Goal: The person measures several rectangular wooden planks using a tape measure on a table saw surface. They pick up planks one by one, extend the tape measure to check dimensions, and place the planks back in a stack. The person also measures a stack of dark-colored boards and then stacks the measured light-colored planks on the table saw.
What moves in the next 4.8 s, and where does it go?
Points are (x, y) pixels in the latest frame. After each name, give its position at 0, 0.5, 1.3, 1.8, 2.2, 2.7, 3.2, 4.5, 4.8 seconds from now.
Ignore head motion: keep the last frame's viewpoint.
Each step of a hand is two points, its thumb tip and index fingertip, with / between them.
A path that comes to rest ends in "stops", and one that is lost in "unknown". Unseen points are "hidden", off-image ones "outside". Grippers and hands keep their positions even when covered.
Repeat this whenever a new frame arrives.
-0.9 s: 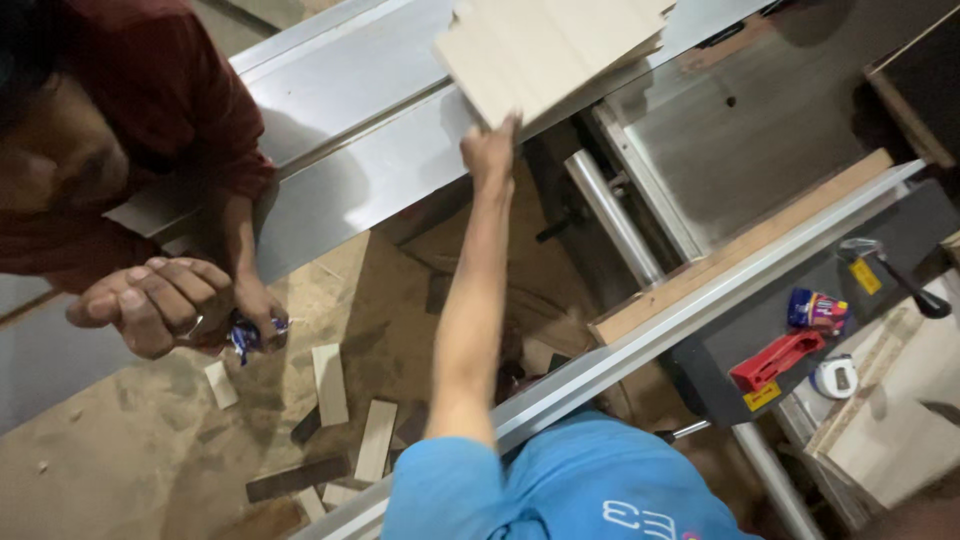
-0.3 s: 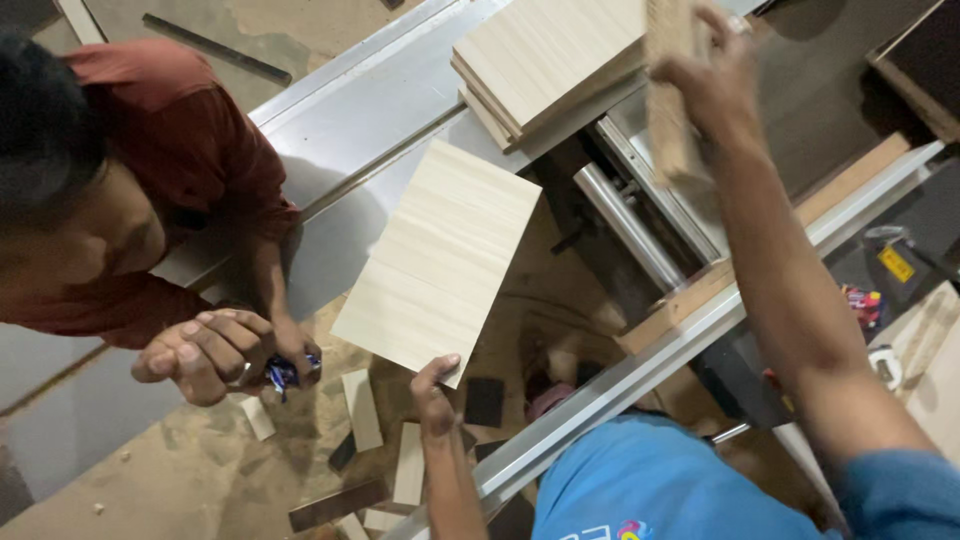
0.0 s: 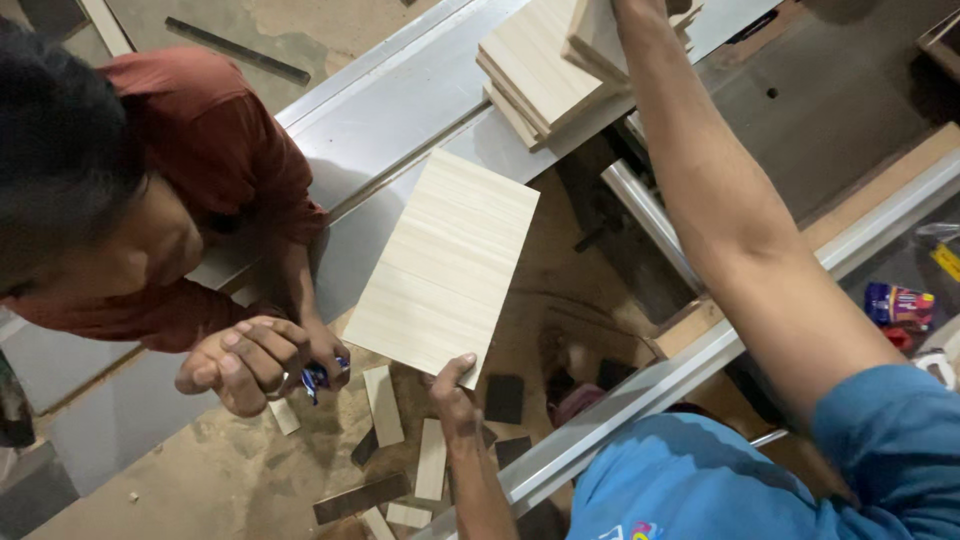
wide light wooden plank: (442, 267) (467, 246) (485, 207) (637, 116) (685, 87) (685, 87) (685, 87) hidden hidden
wide light wooden plank: (537, 57) (537, 57) (537, 57) (537, 57) outside (530, 168) (499, 224) (945, 367) outside
bunch of narrow light wooden planks: (603, 33) (591, 44) (575, 59) (597, 84) (637, 111) (623, 63) (569, 22) stops
left hand: (467, 359)/(452, 333) (481, 362)/(465, 336) (473, 302)/(478, 289) (511, 181)/(518, 190) (542, 77)/(529, 103) (458, 269)/(449, 260) (476, 312)/(472, 312) (691, 422)/(662, 361) (858, 478)/(829, 428)

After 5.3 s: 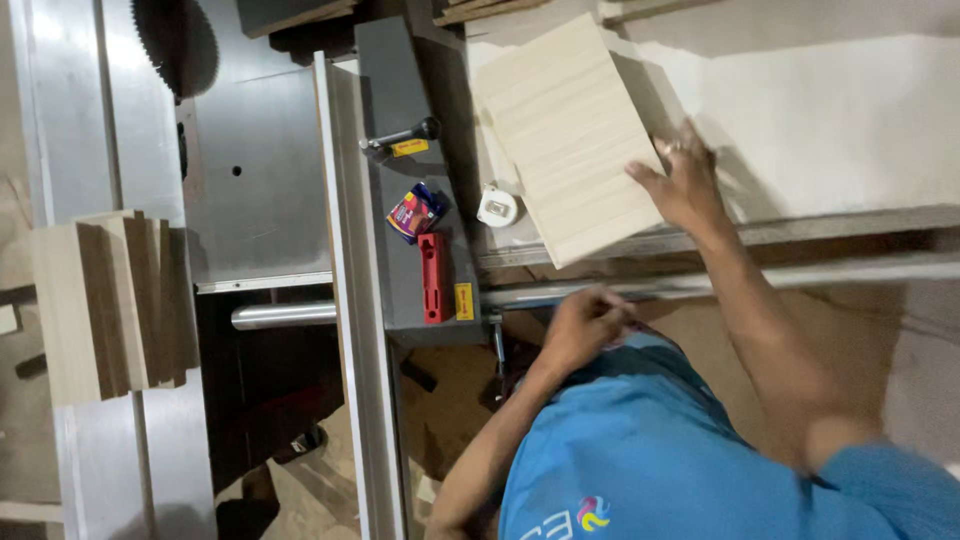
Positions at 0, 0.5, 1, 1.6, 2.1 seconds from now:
wide light wooden plank: (570, 138) (574, 144) (608, 144) (597, 152) (597, 152)
left hand: (620, 300)/(620, 302) (599, 280)/(553, 230) (595, 268)/(574, 236) (432, 221)/(375, 194) (432, 214)/(386, 183)
right hand: (623, 166)/(664, 132) (634, 178)/(656, 160) (670, 177)/(688, 156) (553, 333)/(543, 318) (540, 359)/(543, 349)

